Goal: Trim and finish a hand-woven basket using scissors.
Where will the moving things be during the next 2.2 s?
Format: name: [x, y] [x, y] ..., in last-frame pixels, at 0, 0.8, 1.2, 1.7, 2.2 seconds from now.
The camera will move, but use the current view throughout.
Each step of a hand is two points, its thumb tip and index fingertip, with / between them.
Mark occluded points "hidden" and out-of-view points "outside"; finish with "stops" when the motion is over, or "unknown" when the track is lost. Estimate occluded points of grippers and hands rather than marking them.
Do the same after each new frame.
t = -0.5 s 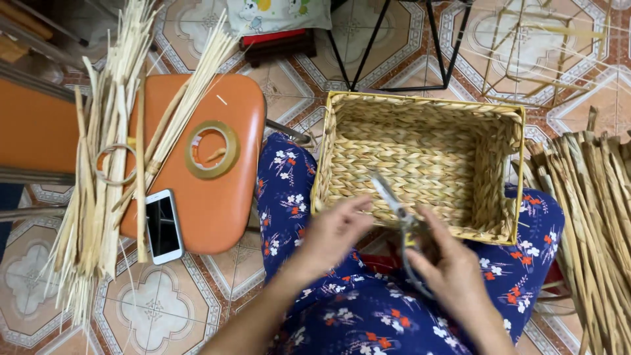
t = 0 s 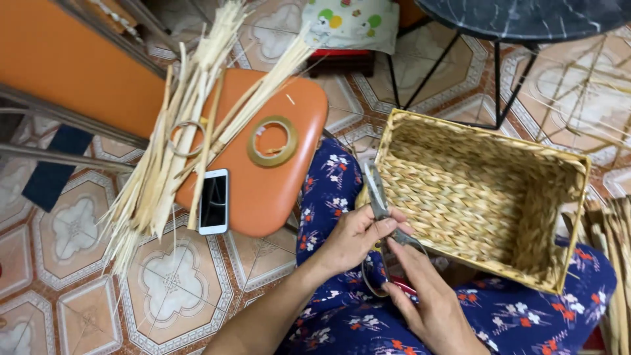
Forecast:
metal scissors: [383, 217] [237, 148] [244, 148] [260, 149] [260, 149]
left hand: [392, 218]/[402, 217] [239, 150]/[228, 147] [248, 155]/[232, 136] [273, 180]/[280, 167] [303, 182]/[308, 172]
right hand: [385, 289]/[395, 242] [503, 265]/[500, 247] [510, 260]/[504, 244] [611, 285]/[619, 277] outside

